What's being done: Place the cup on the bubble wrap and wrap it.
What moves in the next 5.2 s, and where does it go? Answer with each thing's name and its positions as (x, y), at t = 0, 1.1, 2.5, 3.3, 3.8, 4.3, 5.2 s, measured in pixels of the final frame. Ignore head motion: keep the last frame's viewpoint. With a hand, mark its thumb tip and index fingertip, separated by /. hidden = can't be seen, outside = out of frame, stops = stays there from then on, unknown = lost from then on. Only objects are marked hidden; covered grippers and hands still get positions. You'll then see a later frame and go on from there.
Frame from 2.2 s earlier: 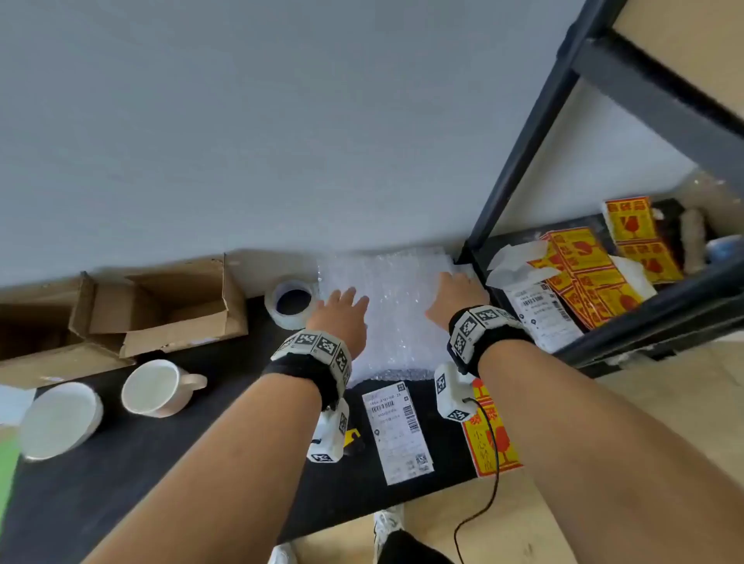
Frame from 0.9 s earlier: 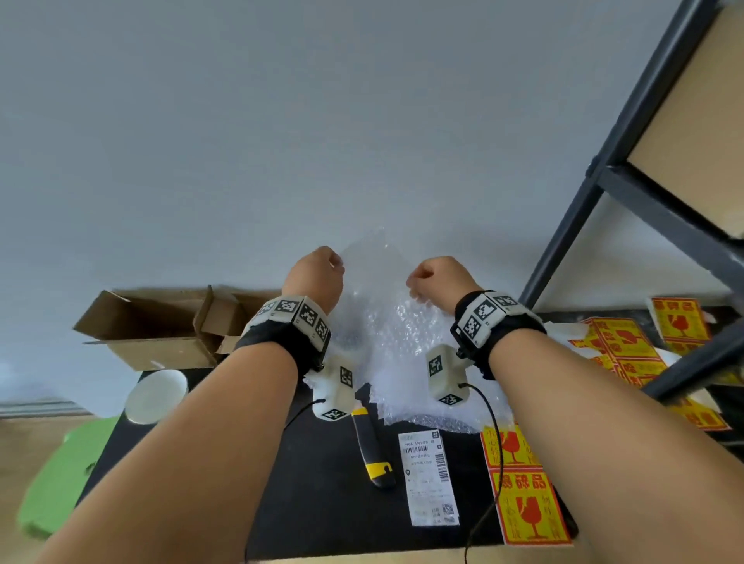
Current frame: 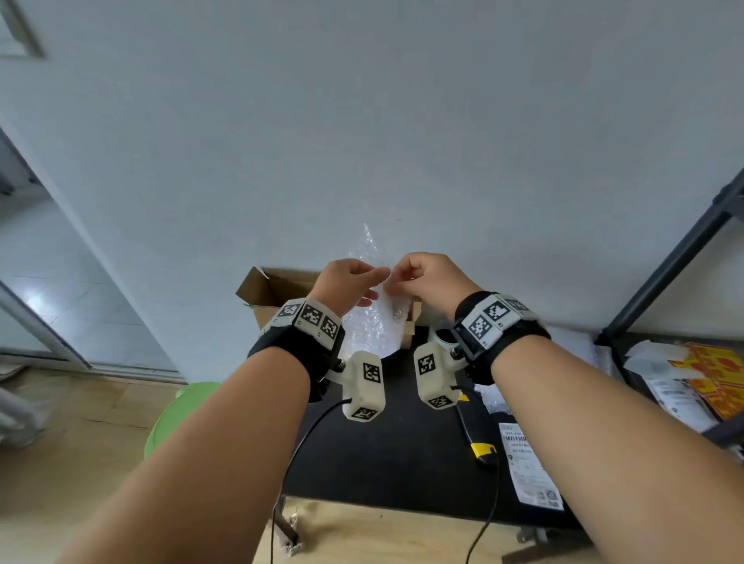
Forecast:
clear bubble wrap sheet: (374, 308) (333, 407) (340, 414) (373, 382) (365, 401) (377, 417) (399, 384)
pale pink cup with handle: (351, 362) (351, 362) (378, 352) (392, 402) (389, 396) (402, 395) (413, 358)
left hand: (388, 269)/(380, 278) (314, 364)/(319, 370) (341, 383)/(344, 391) (390, 378)/(393, 392) (375, 404)/(363, 396) (382, 397)/(364, 416) (381, 351)/(379, 361)
right hand: (385, 288)/(392, 282) (368, 373)/(372, 383) (399, 361)/(401, 378) (406, 412)/(412, 422) (412, 391)/(403, 390) (402, 407)/(418, 408) (429, 363)/(437, 372)

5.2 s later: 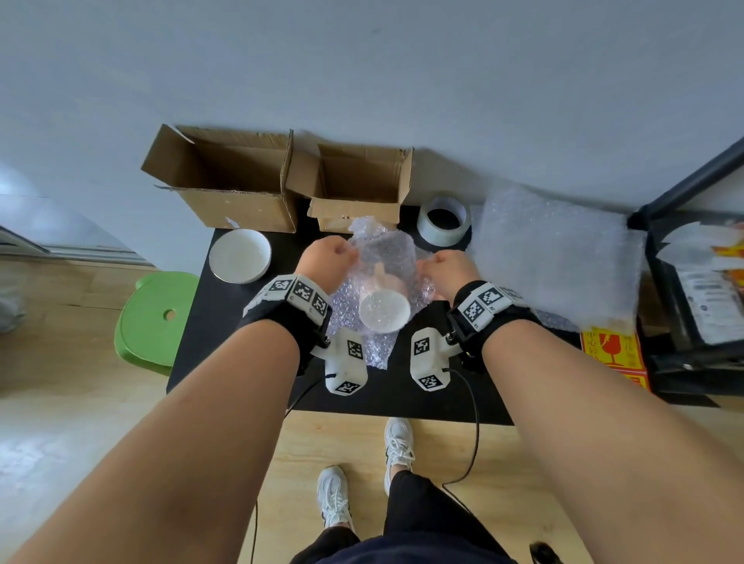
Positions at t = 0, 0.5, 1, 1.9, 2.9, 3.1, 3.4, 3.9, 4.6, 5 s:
clear bubble wrap sheet: (377, 291) (389, 250) (385, 227) (365, 274) (356, 289) (356, 298) (347, 320) (353, 320) (376, 342) (379, 346)
pale pink cup with handle: (382, 302) (382, 302) (382, 302) (380, 343) stops
left hand: (353, 249)/(351, 262) (361, 229)/(363, 236) (373, 231)/(348, 235) (343, 271)/(334, 282) (369, 315)/(368, 314) (363, 316)/(361, 316) (303, 300)/(300, 286) (308, 290)/(319, 285) (375, 318)/(381, 303) (365, 322)/(386, 329)
right hand: (416, 262)/(426, 274) (435, 222)/(451, 232) (432, 161)/(462, 177) (382, 299)/(387, 303) (390, 280)/(391, 269) (391, 302)/(382, 290) (408, 327)/(381, 325) (395, 348)/(414, 297) (399, 335)/(389, 320) (394, 329)/(405, 323)

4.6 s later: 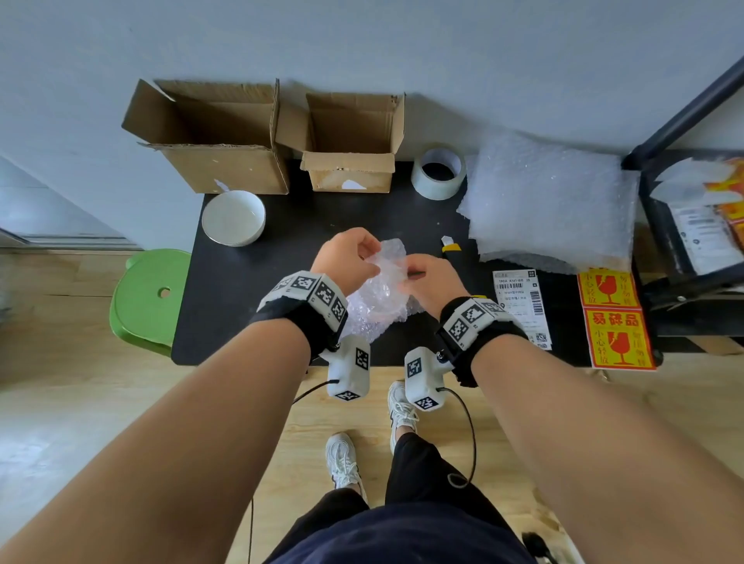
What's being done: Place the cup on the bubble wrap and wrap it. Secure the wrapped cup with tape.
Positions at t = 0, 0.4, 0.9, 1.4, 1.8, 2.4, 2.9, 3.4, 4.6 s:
clear bubble wrap sheet: (379, 291) (384, 296) (381, 296) (387, 254) (383, 213) (372, 237) (385, 250) (406, 257) (406, 257)
pale pink cup with handle: (384, 291) (386, 290) (384, 290) (384, 258) (383, 230) (376, 243) (382, 240) (386, 245) (386, 245)
left hand: (376, 267)/(381, 252) (367, 272)/(388, 278) (375, 281)/(348, 287) (377, 264)/(354, 229) (358, 253)/(374, 208) (370, 270)/(387, 249) (390, 270)/(410, 237) (441, 228)/(449, 194) (375, 197)/(376, 174)
right hand: (401, 284)/(390, 270) (396, 278)/(406, 272) (407, 290)/(407, 285) (403, 265)/(408, 259) (402, 220)/(392, 233) (413, 250)/(398, 243) (477, 284)/(467, 276) (524, 224)/(511, 214) (449, 171)/(441, 181)

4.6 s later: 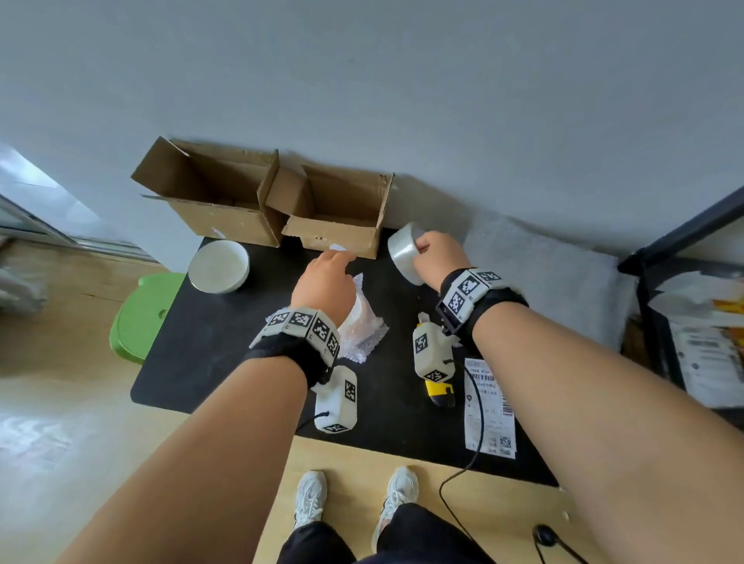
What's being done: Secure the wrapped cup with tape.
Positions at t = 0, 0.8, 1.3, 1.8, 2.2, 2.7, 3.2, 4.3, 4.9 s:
roll of clear tape: (408, 254) (386, 285) (387, 288) (373, 282) (384, 279) (375, 281) (383, 283) (390, 278) (374, 277)
left hand: (343, 273)/(351, 249) (364, 291)/(372, 249) (363, 280)/(363, 289) (349, 251)/(357, 273) (374, 273)/(378, 265) (357, 258)/(360, 272) (371, 279)/(375, 277) (383, 283)/(380, 253) (362, 256)/(361, 271)
right hand: (424, 255)/(417, 263) (388, 305)/(384, 284) (381, 282)/(380, 279) (372, 297)/(372, 268) (389, 274)/(382, 271) (384, 290)/(371, 288) (387, 289)/(377, 282) (398, 279)/(387, 271) (382, 297)/(366, 282)

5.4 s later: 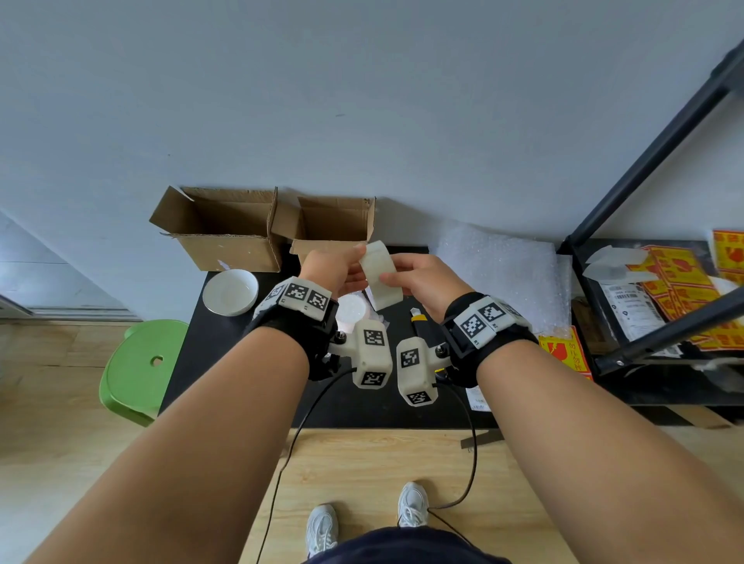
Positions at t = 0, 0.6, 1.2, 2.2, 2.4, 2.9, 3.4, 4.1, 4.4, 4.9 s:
roll of clear tape: (380, 274) (388, 275) (390, 271) (383, 265) (390, 263) (389, 269) stops
left hand: (364, 248)/(366, 258) (381, 256)/(389, 256) (381, 251)/(382, 252) (370, 244)/(368, 248) (388, 256)/(375, 243) (382, 249)/(386, 255) (388, 248)/(389, 250) (388, 246)/(381, 232) (382, 242)/(374, 234) (380, 238)/(375, 231)
right hand: (379, 277)/(372, 263) (386, 249)/(384, 261) (395, 262)/(389, 259) (393, 269)/(382, 269) (403, 262)/(393, 262) (399, 266)/(393, 263) (409, 278)/(397, 280) (395, 251)/(391, 262) (387, 249)/(384, 256) (390, 249)/(391, 267)

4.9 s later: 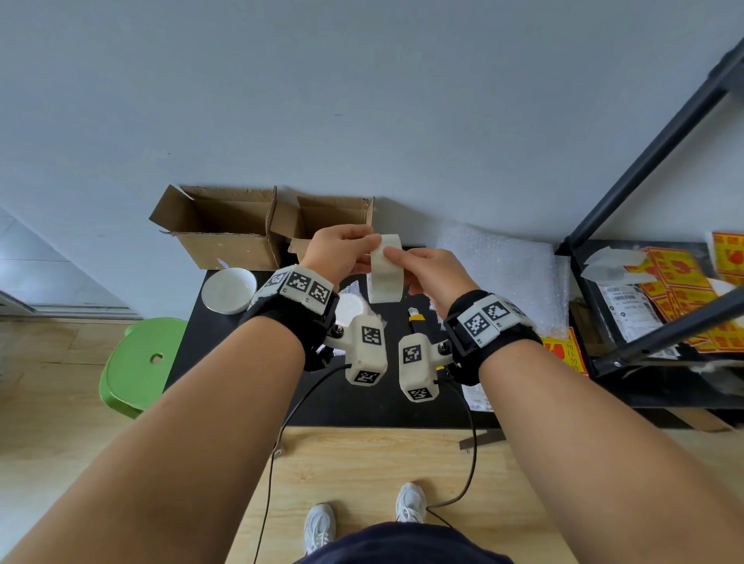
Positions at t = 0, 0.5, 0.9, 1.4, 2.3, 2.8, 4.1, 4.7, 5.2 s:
roll of clear tape: (385, 269) (383, 268) (384, 267) (388, 266) (392, 254) (390, 257) (395, 257) (402, 275) (404, 279)
left hand: (377, 237)/(372, 231) (378, 237)/(372, 229) (378, 237)/(370, 229) (382, 234)/(373, 227) (389, 230)/(381, 220) (389, 229)/(381, 219) (387, 232)/(376, 222) (389, 250)/(394, 241) (386, 241)/(386, 246)
right hand: (386, 249)/(388, 266) (385, 256)/(383, 267) (392, 264)/(385, 264) (392, 253)/(387, 260) (409, 257)/(400, 255) (409, 256)/(399, 257) (420, 274)/(398, 258) (407, 278)/(394, 260) (406, 281)/(390, 267)

